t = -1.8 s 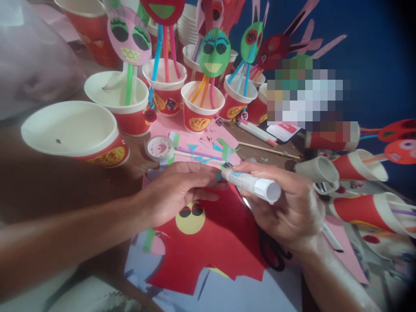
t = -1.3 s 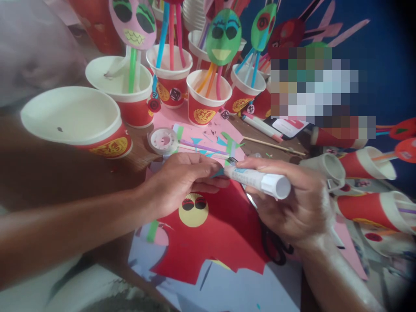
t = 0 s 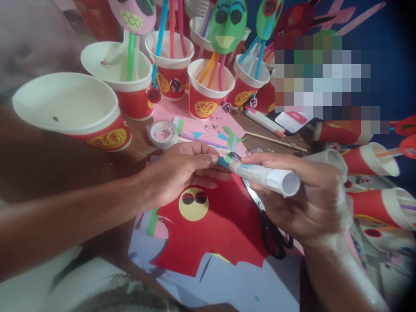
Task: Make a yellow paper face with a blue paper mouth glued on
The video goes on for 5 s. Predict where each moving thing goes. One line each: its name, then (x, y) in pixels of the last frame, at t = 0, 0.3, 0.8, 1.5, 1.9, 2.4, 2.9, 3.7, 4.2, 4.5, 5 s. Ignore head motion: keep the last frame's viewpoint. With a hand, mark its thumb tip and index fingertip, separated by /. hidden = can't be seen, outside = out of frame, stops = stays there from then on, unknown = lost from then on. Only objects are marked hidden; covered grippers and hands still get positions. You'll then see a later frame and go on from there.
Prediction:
white glue stick: (263, 176) (269, 174) (261, 176) (297, 181) (268, 170) (267, 169) (265, 178) (248, 194) (331, 166) (307, 189) (241, 193)
blue paper mouth cutout: (223, 161) (224, 159) (225, 166) (223, 165) (229, 173) (232, 162) (231, 183) (229, 175) (228, 170) (221, 156) (221, 151)
left hand: (222, 157)/(220, 159) (221, 155)/(221, 158) (226, 159)/(227, 166) (221, 159)/(223, 163) (227, 164)/(229, 168) (234, 156)/(226, 157) (223, 169)/(235, 169) (220, 196)/(221, 207) (227, 166)/(226, 174) (221, 152)/(222, 158) (224, 153)/(212, 166)
right hand: (249, 183)/(249, 167) (252, 182)/(254, 165) (250, 187)/(258, 165) (260, 192)/(261, 172) (276, 160)/(270, 155) (236, 170)/(236, 171) (248, 185)/(248, 190) (250, 199)/(253, 203) (314, 152)/(291, 161) (274, 213)/(288, 199) (224, 220)/(227, 212)

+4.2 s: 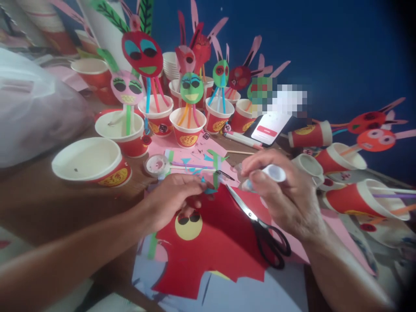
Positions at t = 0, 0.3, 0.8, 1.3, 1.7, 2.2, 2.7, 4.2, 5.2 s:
white glue stick: (265, 177) (243, 197) (212, 206) (219, 207) (231, 199) (237, 195) (211, 198) (215, 196) (215, 198)
blue paper mouth cutout: (209, 189) (202, 178) (198, 176) (201, 179) (203, 183) (199, 172) hidden (199, 174) (197, 170)
left hand: (208, 185)/(209, 192) (201, 175)/(203, 180) (201, 176)/(194, 188) (204, 176)/(202, 190) (205, 178)/(203, 188) (196, 170)/(201, 171) unknown
right hand: (251, 170)/(245, 176) (229, 217)/(231, 205) (203, 230)/(203, 223) (209, 226)/(210, 226) (220, 212)/(222, 212) (226, 211)/(226, 209) (201, 214)/(204, 213) (208, 204)/(206, 207) (208, 209)/(206, 210)

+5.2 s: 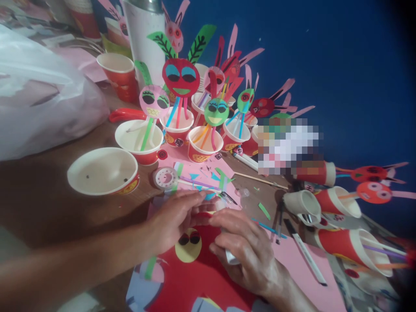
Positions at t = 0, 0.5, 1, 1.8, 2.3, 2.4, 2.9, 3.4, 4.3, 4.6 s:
white glue stick: (227, 234) (215, 234) (249, 232) (250, 206) (220, 207) (219, 206) (215, 200) (213, 198) (214, 202) (215, 201)
blue paper mouth cutout: (209, 197) (211, 198) (212, 198) (208, 197) (233, 228) (232, 226) (230, 218) (225, 216) stops
left hand: (210, 195)/(209, 198) (212, 199)/(211, 206) (208, 197)/(211, 199) (202, 192)/(209, 194) (229, 221)/(237, 228) (231, 222)/(239, 228) (227, 212)/(237, 217) (222, 210)/(234, 213) (224, 215)/(238, 218) (222, 212)/(235, 217)
right hand: (218, 244)/(217, 247) (206, 245)/(204, 248) (236, 242)/(237, 238) (271, 189)/(249, 194) (231, 213)/(220, 212) (234, 208)/(215, 222) (226, 217)/(217, 215) (223, 219)/(212, 217) (231, 210)/(213, 219) (219, 221)/(214, 217)

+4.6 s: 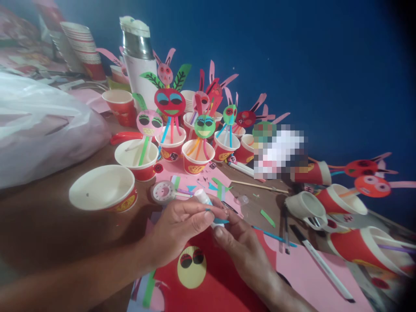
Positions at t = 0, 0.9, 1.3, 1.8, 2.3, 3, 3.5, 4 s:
white glue stick: (209, 206) (214, 208) (216, 213) (220, 213) (221, 217) (232, 204) (243, 190) hidden
blue paper mouth cutout: (220, 221) (221, 238) (220, 241) (222, 244) (222, 249) (221, 236) (211, 209) (218, 223)
clear plastic glue cap: (244, 199) (244, 199) (248, 199) (241, 205) (236, 211) (251, 196) (256, 184) hidden
left hand: (216, 214)/(229, 219) (220, 231)/(227, 242) (216, 234)/(226, 247) (219, 236)/(228, 250) (220, 241)/(228, 254) (220, 227)/(228, 237) (209, 201)/(214, 204) (219, 214)/(218, 219)
right hand: (216, 228)/(212, 224) (252, 204)/(248, 187) (249, 200)/(244, 195) (242, 209)/(239, 202) (238, 214)/(234, 207) (249, 201)/(248, 199) (254, 190)/(254, 181) (235, 219)/(228, 213)

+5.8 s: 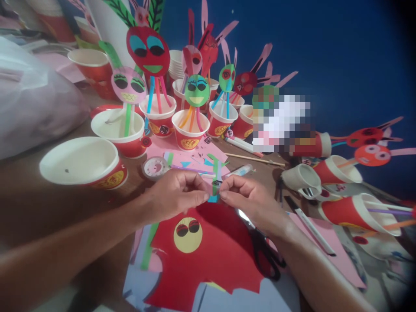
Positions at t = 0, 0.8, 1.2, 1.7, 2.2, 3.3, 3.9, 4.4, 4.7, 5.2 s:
blue paper mouth cutout: (213, 198) (192, 244) (195, 264) (189, 242) (190, 249) (188, 246) (191, 245) (189, 249) stops
left hand: (212, 197)/(205, 197) (162, 273)/(176, 268) (185, 260)/(186, 246) (178, 243)/(177, 251) (162, 261)/(174, 253) (171, 280)/(182, 271) stops
right hand: (219, 193)/(222, 197) (205, 246)/(207, 253) (211, 264)/(211, 271) (194, 246)/(196, 239) (200, 246)/(203, 251) (199, 248)/(202, 257) (199, 245)/(200, 255) (197, 249)/(202, 261) stops

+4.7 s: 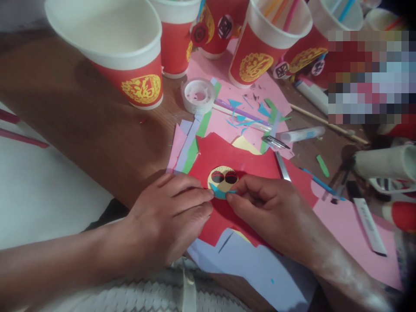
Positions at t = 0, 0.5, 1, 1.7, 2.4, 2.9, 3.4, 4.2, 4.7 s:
right hand: (232, 196)/(234, 209) (232, 196)/(238, 209) (235, 196)/(242, 208) (237, 196)/(238, 203) (238, 196)/(236, 203) (242, 196)/(237, 203) (240, 195)/(236, 203) stops

